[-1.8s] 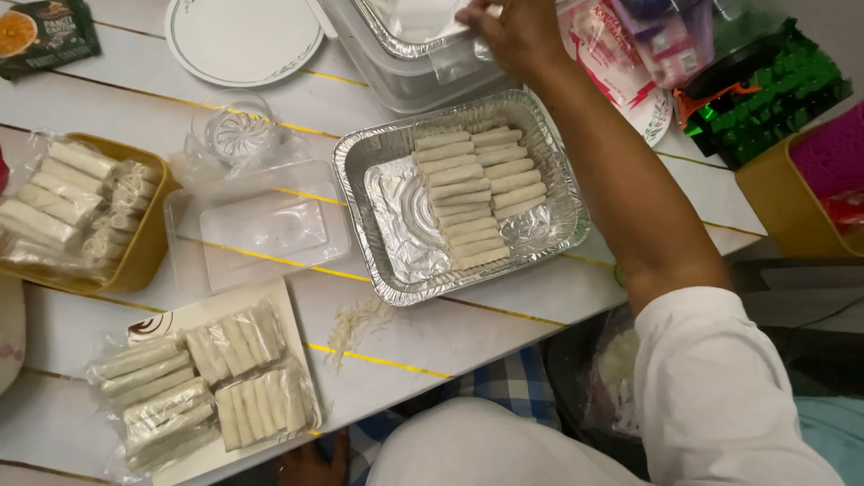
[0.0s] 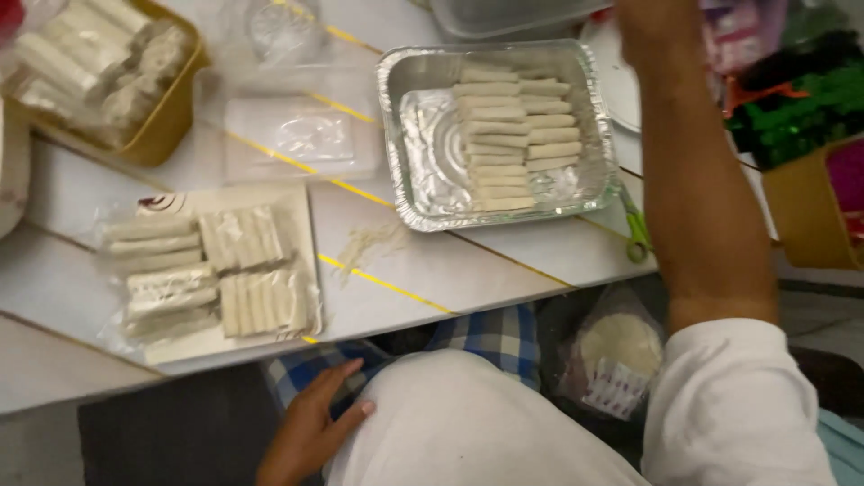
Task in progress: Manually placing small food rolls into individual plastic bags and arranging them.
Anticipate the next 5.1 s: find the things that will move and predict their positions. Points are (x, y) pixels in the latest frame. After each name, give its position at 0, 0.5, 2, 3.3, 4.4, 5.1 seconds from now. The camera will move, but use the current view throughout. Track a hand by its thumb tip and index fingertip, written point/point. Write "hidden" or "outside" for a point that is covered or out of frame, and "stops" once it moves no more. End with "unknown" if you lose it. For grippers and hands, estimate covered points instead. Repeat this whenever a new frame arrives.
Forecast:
small clear plastic bag: hidden (487, 204) (439, 280) (493, 306) (495, 313) (485, 315)
left hand: (368, 407)/(362, 363) (439, 272)/(416, 230) (364, 225)/(367, 234) (479, 277)/(476, 275) (491, 283)/(492, 287) (473, 270)/(470, 295)
right hand: outside (534, 130)/(510, 155) (504, 288)/(498, 285) (505, 289)/(498, 280) (494, 266)/(497, 292) (485, 289)/(485, 288)

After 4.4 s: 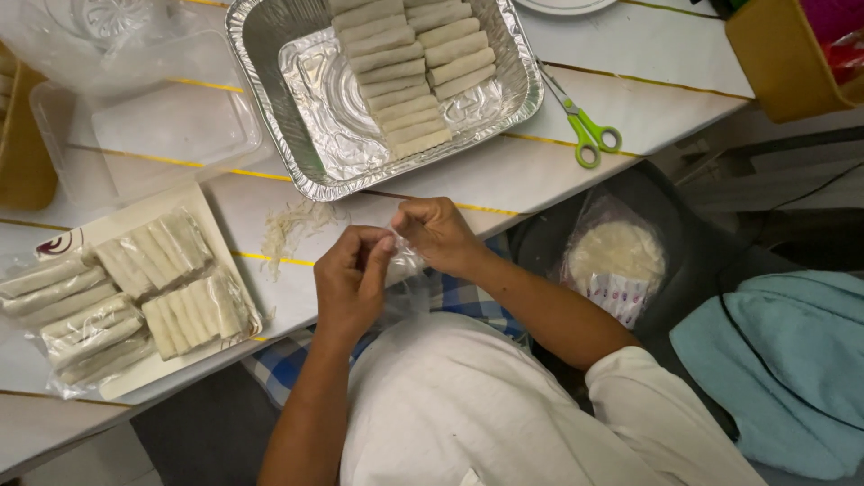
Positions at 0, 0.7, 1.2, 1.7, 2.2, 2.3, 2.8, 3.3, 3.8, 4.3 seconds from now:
small clear plastic bag: (404, 267) (388, 274) (387, 274) (384, 265) (384, 280) (387, 278) (398, 286) (397, 283) (398, 281) (386, 272)
left hand: (386, 237)/(390, 241) (361, 229)/(370, 256) (359, 227)/(368, 253) (350, 226)/(363, 246) (355, 231)/(362, 242) (357, 232)/(365, 245) (371, 238)/(370, 246) (360, 237)/(377, 279) (363, 235)/(372, 253) (344, 227)/(360, 257)
right hand: (390, 217)/(408, 243) (378, 246)/(381, 245) (380, 240)/(383, 245) (383, 234)/(382, 244) (386, 250)/(381, 249) (389, 238)/(386, 248) (384, 245)/(389, 252) (380, 240)/(401, 261) (382, 229)/(392, 249) (378, 249)/(376, 247)

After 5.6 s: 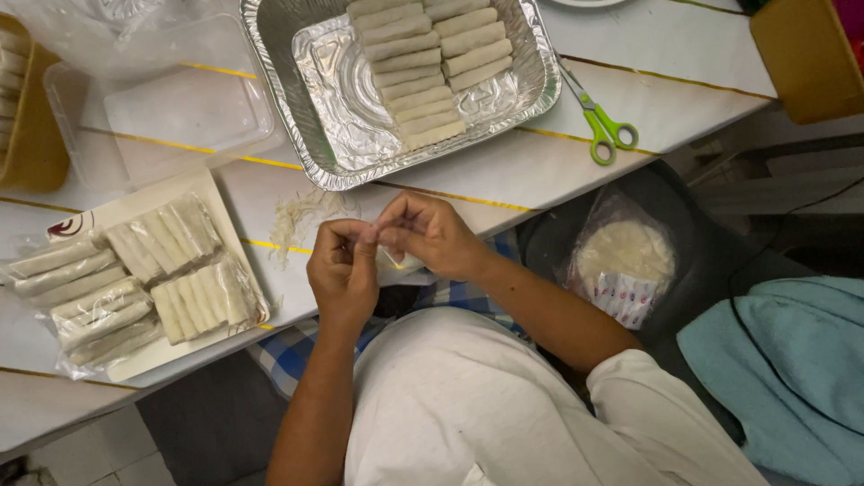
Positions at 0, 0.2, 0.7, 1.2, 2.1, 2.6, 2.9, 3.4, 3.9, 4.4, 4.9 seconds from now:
small clear plastic bag: (397, 263) (393, 261) (395, 263) (393, 252) (385, 255) (383, 249) (375, 249) (373, 252) (378, 261) (385, 280) (374, 290)
left hand: (367, 227)/(369, 235) (359, 225)/(366, 236) (358, 222)/(367, 252) (373, 234)/(368, 215) (349, 219)/(366, 239) (364, 231)/(363, 223) (347, 220)/(339, 215) (366, 226)/(363, 216) (366, 233)/(365, 235) (368, 249)/(367, 255) (358, 272)/(347, 284)
right hand: (379, 235)/(380, 231) (380, 229)/(379, 235) (377, 236)/(376, 238) (380, 225)/(377, 212) (381, 229)/(380, 235) (375, 229)/(378, 225) (375, 239)/(371, 225) (382, 224)/(388, 229) (381, 245)/(384, 209) (388, 295)/(402, 297) (380, 289)/(385, 299)

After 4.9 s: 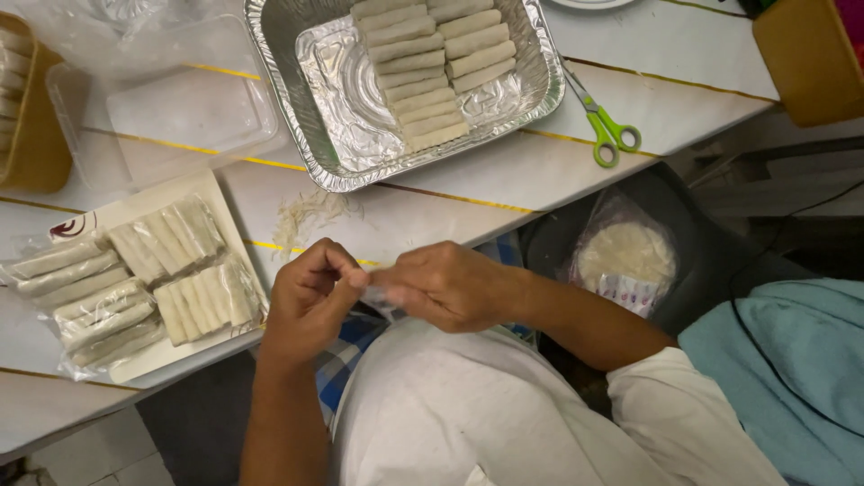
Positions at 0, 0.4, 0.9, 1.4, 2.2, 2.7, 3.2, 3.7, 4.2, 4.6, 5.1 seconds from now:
small clear plastic bag: (377, 292) (349, 279) (307, 272) (312, 265) (287, 250) (316, 251) (315, 261) (319, 259) (339, 243) (334, 252) (355, 237)
left hand: (361, 273)/(350, 285) (361, 267)/(324, 247) (285, 265)/(277, 267) (296, 267)/(291, 267) (265, 256)/(261, 261) (345, 287)/(323, 278) (303, 252)/(282, 247) (315, 259)/(298, 267) (368, 285)/(339, 278) (324, 248)/(314, 264) (362, 271)/(367, 271)
right hand: (384, 291)/(388, 300) (370, 266)/(350, 262) (320, 278)/(311, 273) (313, 245)/(301, 223) (304, 243)/(288, 230) (312, 230)/(309, 198) (319, 264)/(306, 238) (327, 245)/(328, 238) (317, 221)/(331, 211) (319, 222)/(347, 239) (335, 212)/(350, 196)

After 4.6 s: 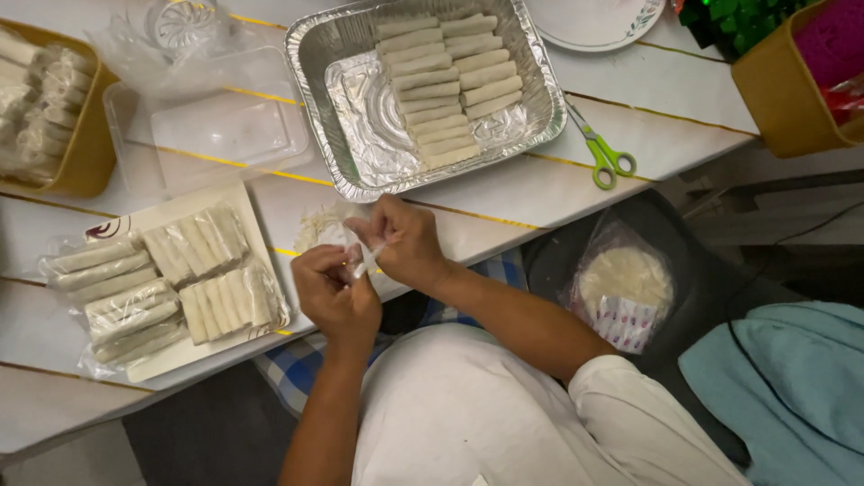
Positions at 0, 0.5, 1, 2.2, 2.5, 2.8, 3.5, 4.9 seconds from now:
small clear plastic bag: (362, 248) (381, 235) (382, 236) (371, 248) (375, 245) (376, 244) (384, 237) (392, 231)
left hand: (353, 245)/(343, 258) (388, 265)/(392, 265) (403, 265)/(374, 269) (370, 250)/(362, 273) (384, 255)/(372, 270) (370, 247)/(360, 240) (385, 250)/(368, 236) (392, 250)/(386, 244)
right hand: (349, 221)/(374, 237) (362, 214)/(377, 200) (378, 217)/(369, 201) (358, 231)/(379, 234) (353, 248)/(375, 237) (362, 223)/(370, 224) (374, 223)/(383, 228) (377, 230)/(398, 229)

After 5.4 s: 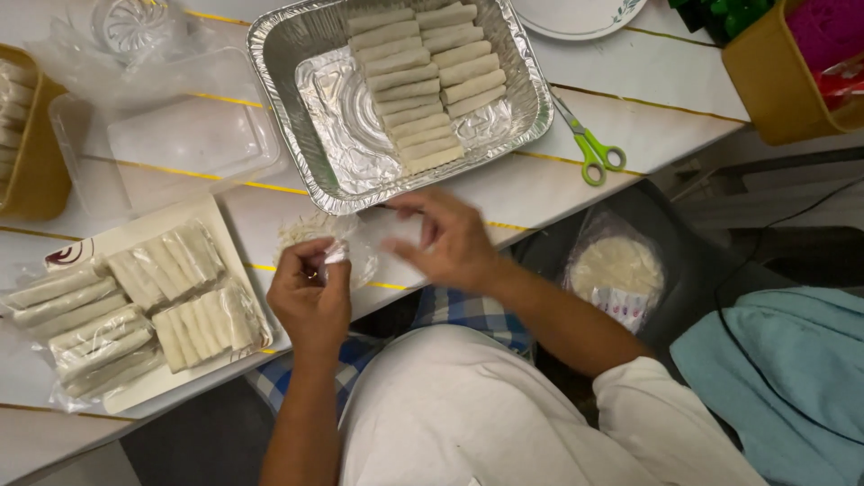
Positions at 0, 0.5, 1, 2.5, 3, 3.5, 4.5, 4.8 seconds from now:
small clear plastic bag: (348, 257) (335, 243) (334, 240) (343, 210) (378, 229) (386, 240) (396, 274) (387, 278)
white spring roll: hidden hidden hidden (399, 220) (395, 235) (389, 240) (390, 270) (379, 270)
left hand: (334, 252)/(326, 245) (323, 252)/(305, 254) (323, 253)/(307, 257) (322, 207)/(312, 206) (388, 247)/(381, 240) (417, 266)/(413, 262) (357, 269)/(358, 267) (360, 270)/(348, 256)
right hand: (388, 243)/(390, 201) (461, 71)/(454, 39) (412, 88)/(408, 63) (430, 223)/(413, 196) (412, 240)/(403, 201) (403, 254)/(393, 226) (422, 249)/(422, 249) (402, 274)/(394, 245)

